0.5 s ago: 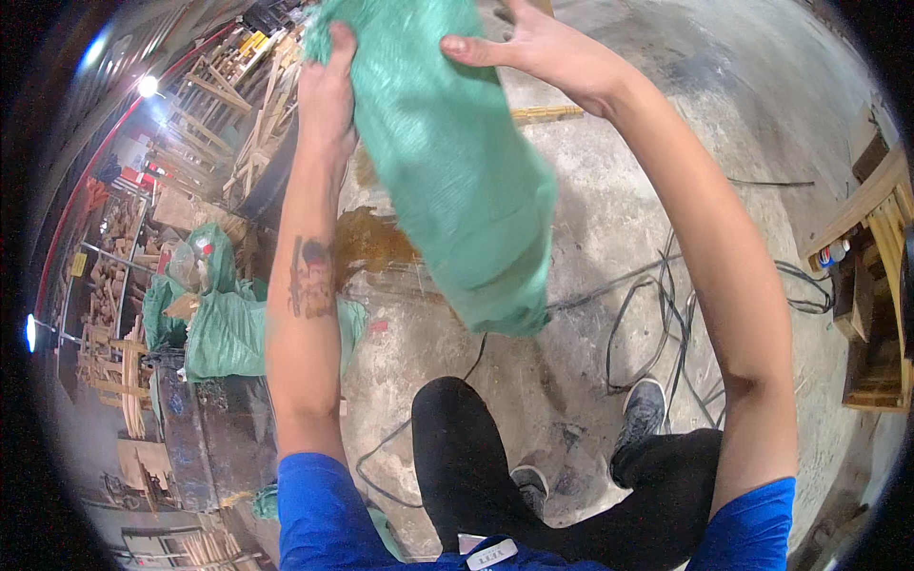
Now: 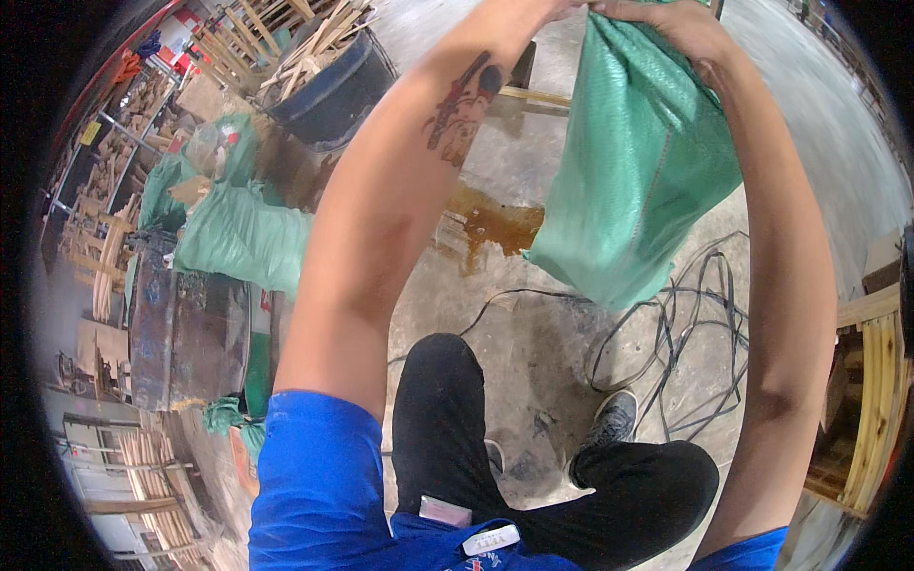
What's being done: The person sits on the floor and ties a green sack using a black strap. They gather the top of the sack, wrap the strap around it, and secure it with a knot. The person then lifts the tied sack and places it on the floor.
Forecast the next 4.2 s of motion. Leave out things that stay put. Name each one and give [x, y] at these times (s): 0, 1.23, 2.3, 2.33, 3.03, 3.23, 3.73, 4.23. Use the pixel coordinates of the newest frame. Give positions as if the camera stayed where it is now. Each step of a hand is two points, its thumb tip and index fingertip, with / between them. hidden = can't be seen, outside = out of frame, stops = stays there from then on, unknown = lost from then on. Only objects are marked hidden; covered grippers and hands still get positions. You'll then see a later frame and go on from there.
green woven sack: [636, 164] [619, 172] [631, 167] [627, 166] [667, 205] [672, 188] [645, 206] [653, 217]
left hand: outside [627, 72]/[615, 73] [690, 11]/[679, 3] [689, 10]/[681, 1] [560, 215]/[552, 215] [551, 297]/[548, 281] [542, 365]/[539, 363] [416, 286]/[409, 290]
right hand: [601, 7]/outside [650, 24]/[626, 39] [632, 75]/[633, 41] [635, 65]/[636, 39] [754, 26]/[743, 24] [750, 10]/[739, 14] [713, 36]/[709, 42] [744, 70]/[732, 67]

